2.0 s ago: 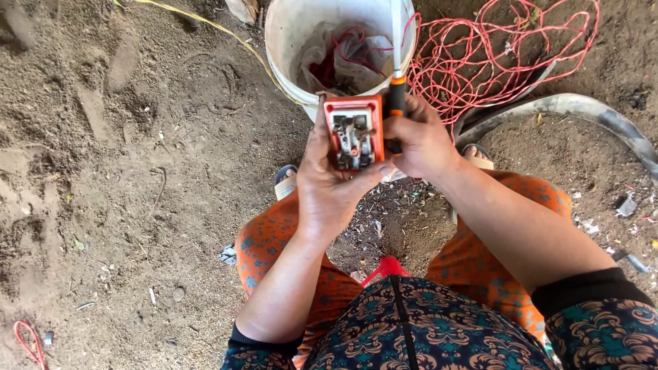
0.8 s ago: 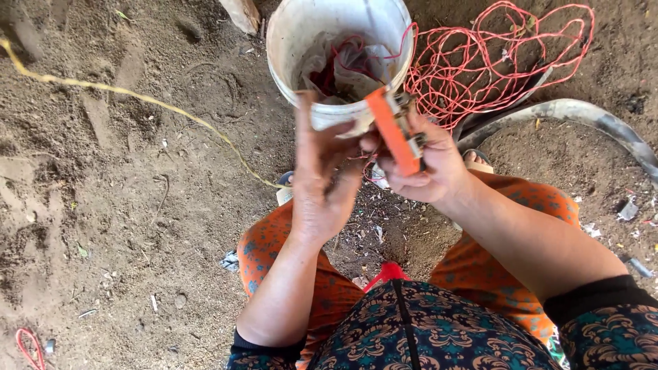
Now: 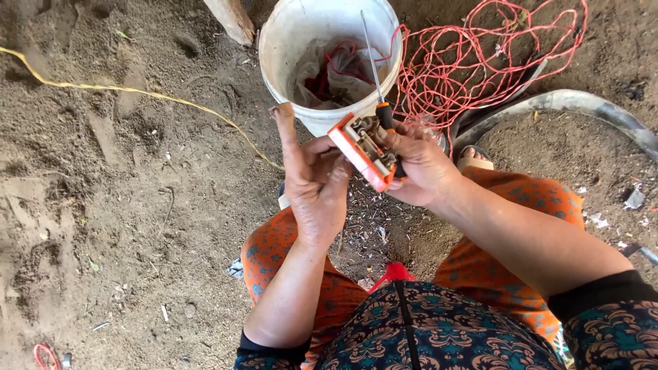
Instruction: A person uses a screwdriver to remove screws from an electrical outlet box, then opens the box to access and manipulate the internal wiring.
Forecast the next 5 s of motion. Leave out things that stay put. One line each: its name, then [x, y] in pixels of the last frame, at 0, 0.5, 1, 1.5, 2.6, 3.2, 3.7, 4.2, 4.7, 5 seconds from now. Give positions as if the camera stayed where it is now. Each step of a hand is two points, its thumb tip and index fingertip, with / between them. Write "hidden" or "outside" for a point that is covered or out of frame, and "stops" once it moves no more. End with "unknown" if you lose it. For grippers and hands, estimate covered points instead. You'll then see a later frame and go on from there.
orange electrical switch box: [364, 150] [375, 136] [375, 126] [373, 139] [391, 157] [384, 158] [382, 157] [377, 163] [387, 153] [387, 144]
screwdriver with black and orange handle: [382, 106] [391, 102] [396, 97] [408, 97] [376, 121] [388, 114] [444, 114] [431, 134] [442, 127] [435, 111]
yellow electrical cable: [159, 97] [158, 72] [164, 65] [183, 61] [177, 101] [176, 93] [203, 34] [210, 29] [221, 46] [225, 16]
left hand: [349, 157]/[280, 111] [349, 164]/[273, 119] [325, 173]/[283, 104] [338, 149]/[275, 102] [367, 166]/[291, 122] [367, 159]/[287, 127] [354, 166]/[303, 115] [361, 165]/[319, 105] [347, 168]/[330, 113] [361, 154]/[334, 116]
right hand: [394, 127]/[370, 135] [398, 126]/[387, 132] [403, 131]/[393, 134] [393, 124]/[385, 126] [402, 152]/[382, 162] [398, 147]/[393, 152] [414, 151]/[414, 124] [408, 159]/[412, 129] [418, 151]/[425, 117] [414, 140]/[418, 113]

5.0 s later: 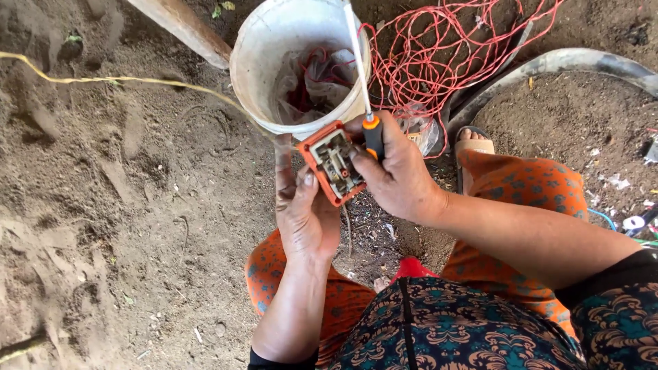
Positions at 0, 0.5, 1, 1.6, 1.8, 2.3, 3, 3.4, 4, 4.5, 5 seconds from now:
orange electrical switch box: [335, 162] [326, 156] [311, 154] [309, 155] [310, 156] [316, 160] [311, 165] [287, 156] [319, 154] [322, 152] [319, 161]
screwdriver with black and orange handle: [371, 122] [361, 118] [354, 104] [361, 117] [366, 99] [351, 125] [362, 127] [350, 145] [320, 182] [313, 187] [340, 166]
yellow electrical cable: [154, 81] [148, 113] [140, 84] [139, 98] [175, 62] [139, 107] [134, 98] [123, 127] [149, 123] [139, 133] [137, 117]
left hand: [310, 178]/[285, 143] [310, 177]/[292, 142] [296, 167]/[271, 142] [292, 174]/[281, 144] [288, 177]/[283, 137] [295, 178]/[285, 139] [303, 188]/[256, 149] [280, 179]/[233, 153] [319, 182]/[276, 150] [324, 180]/[289, 153] [305, 173]/[270, 148]
right hand: [360, 153]/[355, 129] [348, 149]/[341, 126] [347, 133]/[332, 109] [342, 159]/[338, 122] [350, 144]/[339, 116] [336, 155]/[332, 135] [340, 153]/[347, 130] [359, 162]/[345, 137] [330, 177]/[324, 159] [313, 169]/[326, 165] [326, 163]/[333, 153]

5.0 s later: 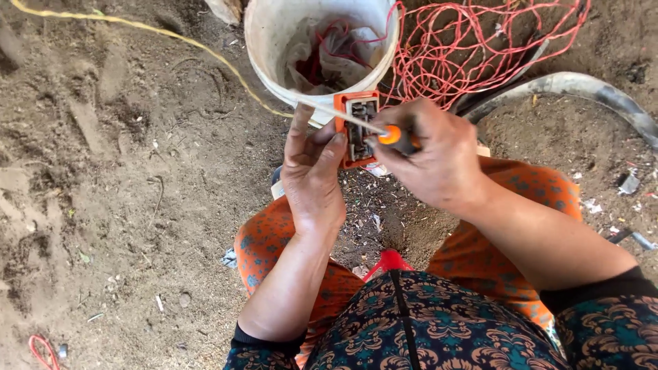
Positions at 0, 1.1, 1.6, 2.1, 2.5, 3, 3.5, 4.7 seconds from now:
orange electrical switch box: [358, 128] [361, 145] [356, 145] [342, 162] [326, 174] [329, 189] [333, 159] [342, 140]
screwdriver with black and orange handle: [389, 135] [375, 160] [371, 153] [415, 101] [383, 115] [399, 136] [369, 152] [363, 158]
yellow electrical cable: [170, 34] [161, 56] [153, 84] [155, 67] [162, 48] [171, 43] [147, 84] [140, 89]
left hand: [340, 139]/[307, 104] [352, 140]/[340, 81] [347, 136]/[339, 89] [303, 128]/[340, 106] [294, 140]/[335, 104] [303, 169]/[337, 119] [319, 145]/[327, 118] [347, 159]/[323, 98]
right hand: [374, 129]/[385, 119] [358, 155]/[384, 147] [361, 144]/[377, 135] [394, 127]/[402, 116] [357, 180]/[368, 123] [370, 188]/[385, 157] [351, 177]/[349, 146] [354, 150]/[371, 146]

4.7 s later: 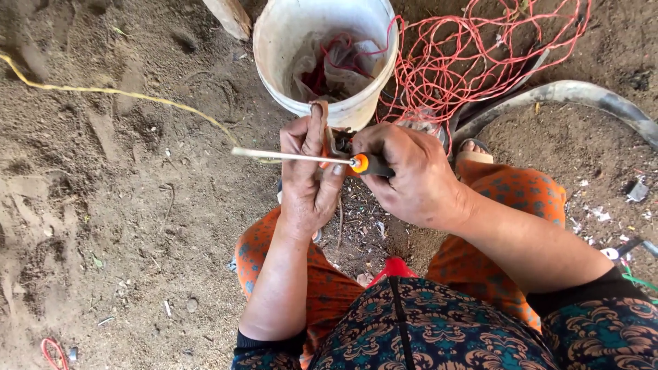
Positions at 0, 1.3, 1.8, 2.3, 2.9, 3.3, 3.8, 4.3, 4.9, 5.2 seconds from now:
orange electrical switch box: [339, 146] [358, 164] [367, 162] [364, 169] [368, 174] [369, 175] [360, 173] [297, 142] [293, 146] [292, 148]
screwdriver with black and orange handle: [359, 162] [380, 123] [398, 116] [389, 113] [398, 110] [391, 119] [437, 94] [389, 150] [385, 160] [382, 163]
yellow electrical cable: [154, 100] [170, 117] [180, 101] [182, 101] [185, 101] [189, 102] [187, 92] [148, 101] [146, 93] [141, 99]
left hand: [344, 163]/[321, 106] [323, 142]/[348, 116] [335, 139]/[355, 121] [331, 144]/[356, 129] [336, 143]/[368, 132] [341, 145]/[372, 131] [328, 151]/[359, 128] [252, 131]/[280, 98] [245, 141]/[275, 100] [252, 150]/[274, 100]
right hand: [349, 155]/[366, 151] [371, 143]/[382, 134] [381, 151]/[399, 130] [377, 161]/[391, 126] [377, 161]/[401, 139] [380, 165]/[404, 139] [404, 141]/[426, 126] [417, 181]/[396, 133] [419, 185]/[394, 152] [415, 188]/[389, 151]

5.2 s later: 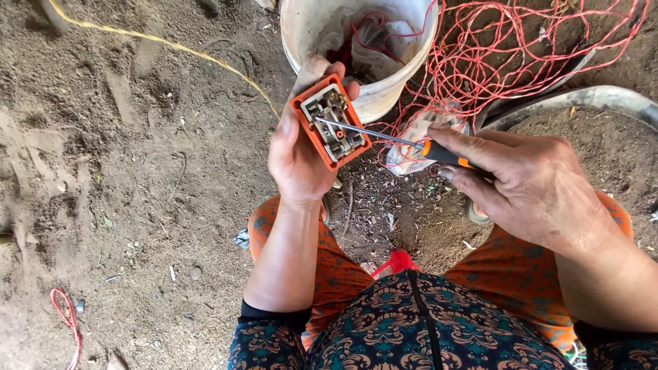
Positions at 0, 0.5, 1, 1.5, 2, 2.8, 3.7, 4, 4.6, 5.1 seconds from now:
orange electrical switch box: [331, 121] [321, 122] [325, 125] [321, 128] [353, 132] [356, 144] [370, 139] [369, 139] [374, 137] [381, 134]
screwdriver with black and orange handle: [426, 148] [441, 152] [430, 156] [421, 164] [458, 104] [448, 104] [442, 121] [439, 122] [441, 132] [448, 102]
yellow electrical cable: [180, 47] [171, 31] [173, 31] [169, 12] [216, 13] [203, 27] [211, 31] [212, 22] [211, 40] [213, 41]
left hand: [290, 118]/[318, 67] [314, 136]/[304, 68] [314, 137]/[314, 71] [293, 129]/[311, 62] [327, 121]/[363, 75] [332, 131]/[355, 86] [346, 137]/[366, 88] [348, 135]/[363, 81] [357, 136]/[360, 81] [363, 130]/[370, 92]
right hand: [457, 179]/[437, 135] [477, 187]/[451, 142] [461, 188]/[441, 141] [453, 192]/[429, 150] [413, 145]/[430, 114] [406, 132]/[400, 95] [402, 145]/[397, 126] [399, 142]/[402, 128] [404, 139]/[408, 123] [403, 129]/[418, 121]

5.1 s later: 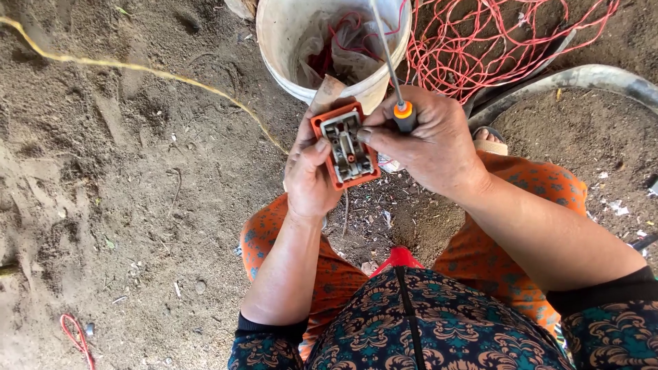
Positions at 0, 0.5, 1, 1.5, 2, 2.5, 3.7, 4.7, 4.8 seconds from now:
orange electrical switch box: [345, 145] [349, 141] [354, 136] [353, 136] [356, 137] [342, 144] [344, 109] stops
screwdriver with black and orange handle: [403, 109] [433, 141] [394, 155] [399, 158] [425, 137] [449, 106] [400, 113] [411, 122] [413, 126]
yellow electrical cable: [164, 75] [172, 79] [189, 78] [194, 68] [184, 73] [182, 61] [160, 108] [163, 69] [162, 64]
left hand: [326, 143]/[331, 104] [344, 152]/[330, 90] [340, 142]/[342, 86] [346, 144]/[342, 86] [341, 146]/[336, 89] [321, 149]/[330, 88] [308, 138]/[304, 79] [333, 139]/[326, 119] [332, 139]/[322, 119]
right hand: [364, 139]/[376, 130] [391, 162]/[385, 141] [377, 154]/[364, 129] [374, 155]/[363, 135] [393, 145]/[380, 126] [406, 136]/[402, 103] [371, 139]/[376, 99] [374, 147]/[382, 82] [376, 148]/[388, 81]

